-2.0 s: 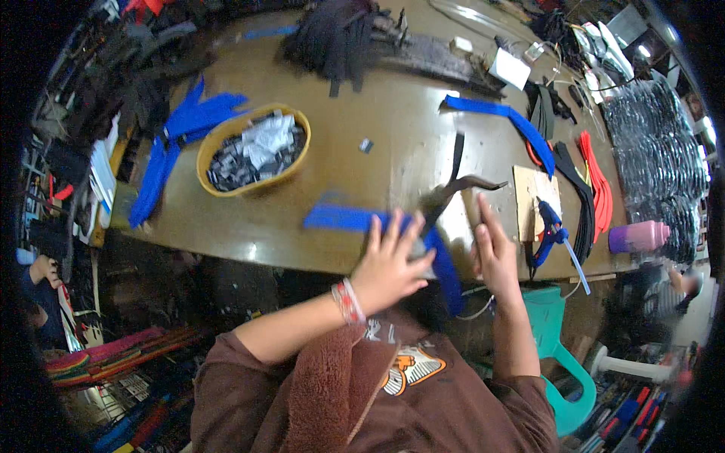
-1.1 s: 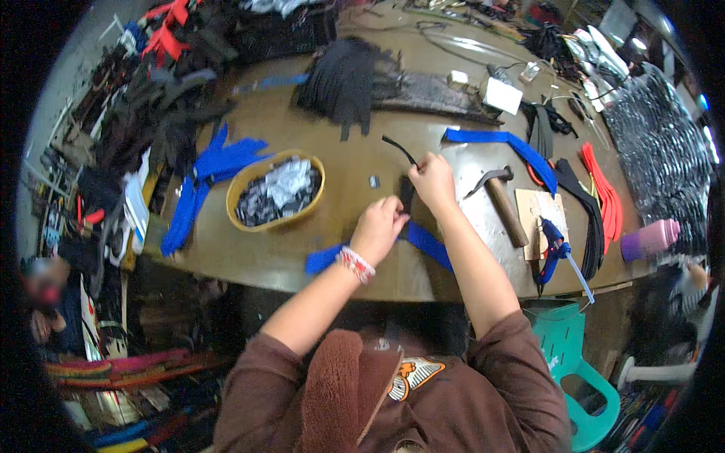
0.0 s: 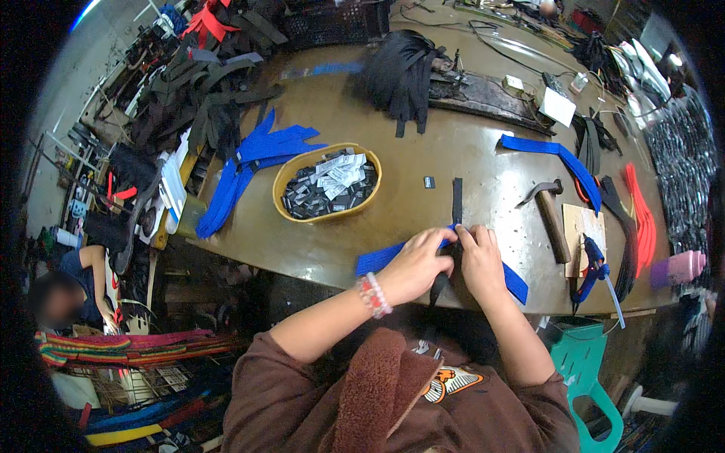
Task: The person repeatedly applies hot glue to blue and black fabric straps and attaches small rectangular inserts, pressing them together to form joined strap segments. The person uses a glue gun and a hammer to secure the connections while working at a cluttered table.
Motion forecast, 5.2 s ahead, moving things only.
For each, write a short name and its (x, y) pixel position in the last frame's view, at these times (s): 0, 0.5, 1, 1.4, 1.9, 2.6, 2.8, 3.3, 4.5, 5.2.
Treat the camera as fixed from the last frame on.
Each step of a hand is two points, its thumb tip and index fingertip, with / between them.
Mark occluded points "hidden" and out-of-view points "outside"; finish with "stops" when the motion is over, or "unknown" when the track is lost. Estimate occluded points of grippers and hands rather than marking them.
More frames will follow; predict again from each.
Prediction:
blue hot glue gun: (594, 260) (594, 260) (594, 260) (594, 260) (594, 260) (613, 241) (535, 231) (495, 221) (595, 260) (595, 260)
small white folded label: hidden (331, 164) (453, 247) (471, 265) (457, 269) (442, 224) (437, 214) (439, 216) (459, 235) (460, 234)
left hand: (437, 272)/(446, 269) (334, 171)/(329, 165) (453, 237)/(449, 223) (471, 273)/(469, 255) (449, 272)/(448, 256) (430, 221)/(433, 220) (425, 215)/(428, 214) (426, 217)/(429, 214) (435, 239)/(446, 230) (442, 247)/(454, 237)
right hand: (465, 251)/(460, 228) (466, 244)/(461, 228) (460, 250)/(461, 237) (482, 271)/(480, 258) (463, 274)/(462, 262) (599, 250)/(610, 248) (528, 249)/(535, 232) (481, 239)/(498, 228) (462, 234)/(466, 238) (469, 261)/(464, 249)

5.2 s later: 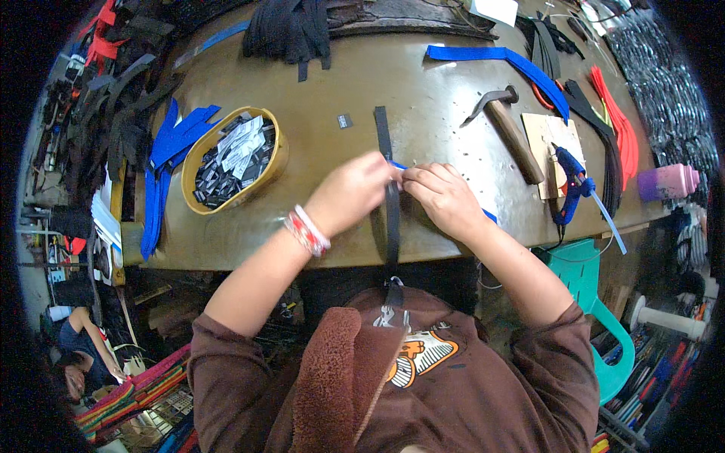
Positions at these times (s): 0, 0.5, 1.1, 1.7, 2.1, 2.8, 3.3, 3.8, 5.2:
wooden-handled hammer: (507, 129) (507, 129) (511, 141) (495, 140) (504, 121) (497, 120) (494, 118) (492, 118) (497, 123)
blue V-strap with black strip attached: (394, 171) (380, 171) (425, 198) (432, 200) (194, 88) hidden hidden hidden hidden
small white folded label: (399, 172) (398, 172) (438, 200) hidden hidden hidden hidden hidden hidden
left hand: (381, 192)/(392, 177) (387, 147)/(381, 141) (443, 268)/(449, 219) (444, 265)/(449, 223) (195, 108)/(207, 111) (302, 43)/(290, 46) (283, 43)/(277, 47) (291, 41)/(286, 40) (361, 55)/(367, 25)
right hand: (418, 200)/(409, 188) (406, 192)/(394, 178) (518, 172)/(528, 127) (495, 166)/(505, 132) (514, 147)/(516, 119) (504, 152)/(510, 124) (499, 148)/(506, 121) (497, 150)/(503, 122) (406, 259)/(398, 247)

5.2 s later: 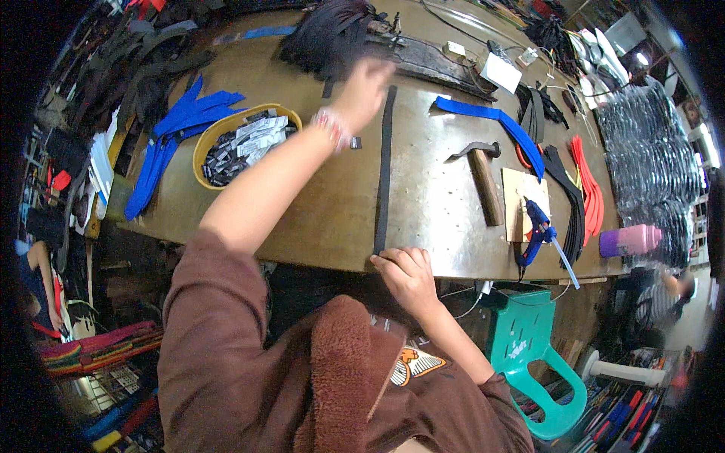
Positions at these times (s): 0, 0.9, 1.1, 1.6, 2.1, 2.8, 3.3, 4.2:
blue hot glue gun: (538, 226) (557, 209) (455, 198) (425, 175) (540, 227) (540, 227) (540, 227) (556, 207)
blue V-shaped strap: (498, 114) (498, 114) (498, 114) (498, 114) (498, 114) (490, 80) (388, 182) (389, 185)
left hand: (382, 90)/(395, 66) (385, 212)/(385, 170) (386, 215)/(390, 167) (389, 218)/(389, 151) (382, 202)/(366, 130) (392, 191)/(388, 126) (372, 179)/(360, 179) (369, 193)/(388, 185)
right hand: (381, 276)/(377, 262) (549, 222)/(562, 220) (454, 217)/(459, 203) (416, 196)/(439, 187) (530, 257)/(543, 262) (508, 106)/(513, 97) (401, 186)/(402, 175) (546, 214)/(556, 222)

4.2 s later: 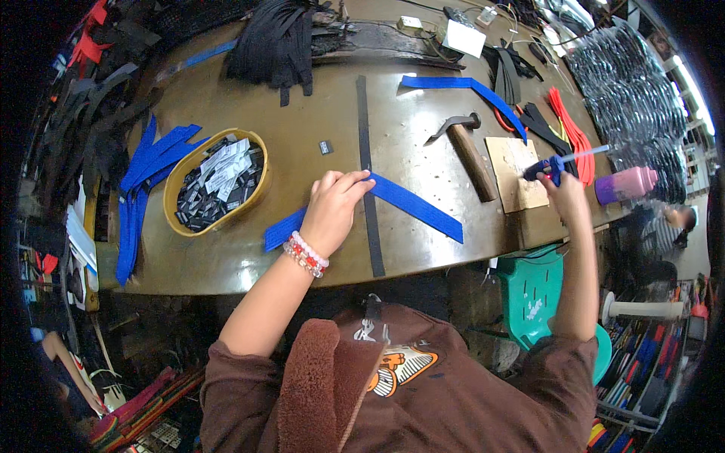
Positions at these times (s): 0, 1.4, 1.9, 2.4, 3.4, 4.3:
blue hot glue gun: (548, 168) (536, 194) stops
black fabric strip: (366, 162) (366, 162) (366, 162) (362, 164) (362, 149) (365, 138)
small black label: (325, 146) (330, 161) (386, 175) (377, 178) stops
left hand: (352, 195)/(370, 183) (326, 154)/(324, 145) (376, 255)/(370, 222) (381, 263)/(382, 240) (365, 158)/(350, 157) (372, 161)/(355, 134)
right hand: (539, 176)/(550, 182) (506, 233)/(520, 226) (386, 172)/(384, 172) (382, 178)/(382, 171) (390, 202)/(378, 189) (414, 146)/(418, 125)

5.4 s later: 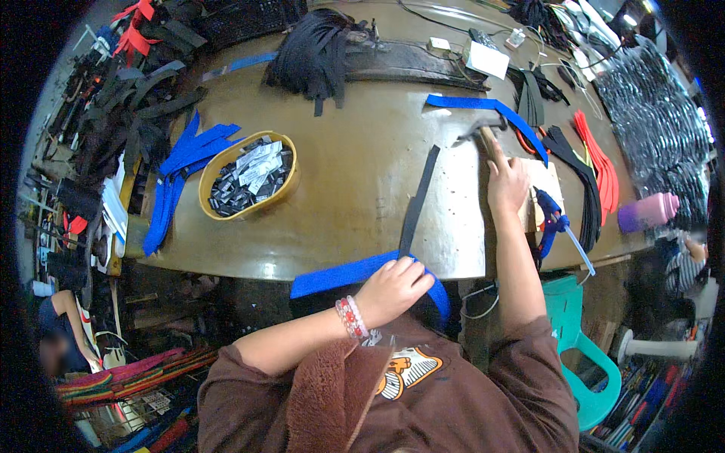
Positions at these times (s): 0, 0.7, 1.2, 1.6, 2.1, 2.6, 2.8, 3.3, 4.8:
wooden-handled hammer: (488, 143) (491, 158) stops
blue hot glue gun: (551, 215) (551, 215) (551, 215) (551, 215) (551, 215) (551, 215) (551, 215) (551, 215) (426, 191)
black fabric strip: (417, 206) (387, 174) (384, 234) (386, 222) (386, 220) (381, 184) stops
blue V-shaped strap: (399, 259) (390, 207) (392, 219) (386, 206) stops
small white folded label: hidden hidden hidden hidden (240, 152) (388, 212) (410, 243) (405, 232) (366, 197)
left hand: (420, 284)/(426, 269) (383, 196)/(377, 183) (384, 212)/(388, 205) (369, 247)/(374, 245) (244, 164)/(240, 157) (357, 211)/(369, 193) (394, 238)/(398, 208) (389, 235)/(394, 217) (352, 202)/(357, 198)
right hand: (492, 165)/(494, 141) (380, 144)/(394, 145) (401, 218)/(397, 200) (409, 219)/(395, 197) (403, 214)/(395, 195) (381, 211)/(384, 206) (402, 226)/(405, 222) (411, 239)/(407, 226) (420, 214)/(437, 200)

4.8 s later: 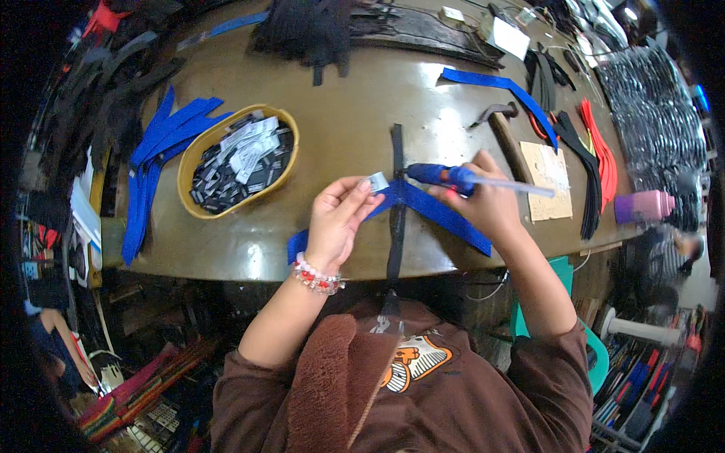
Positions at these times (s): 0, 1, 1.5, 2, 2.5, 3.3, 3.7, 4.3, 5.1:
wooden-handled hammer: (504, 136) (504, 136) (504, 136) (504, 136) (504, 136) (445, 226) (479, 132) (491, 137) (500, 140)
blue hot glue gun: (446, 177) (564, 207) stops
black fabric strip: (398, 215) (398, 215) (397, 221) (405, 234) (415, 160) (420, 155) (418, 185) hidden hidden
blue V-shaped strap: (399, 193) (399, 193) (395, 187) (398, 188) (404, 191) (402, 219) (416, 260) hidden hidden
small white folded label: (377, 181) (397, 207) (390, 189) (398, 190) (396, 200) (393, 217) hidden hidden hidden
left hand: (361, 186)/(366, 182) (390, 209)/(381, 208) (380, 195)/(374, 185) (380, 217)/(389, 201) (384, 219)/(392, 205) (383, 241)/(382, 231) (415, 257)/(417, 240) (174, 100)/(192, 84) (403, 141)/(415, 143)
right hand: (436, 200)/(452, 184) (413, 220)/(416, 207) (414, 210)/(404, 190) (415, 214)/(404, 205) (407, 162)/(417, 154) (447, 255)/(443, 221) (492, 153)/(501, 128) (499, 156)/(506, 137) (435, 191)/(439, 168)

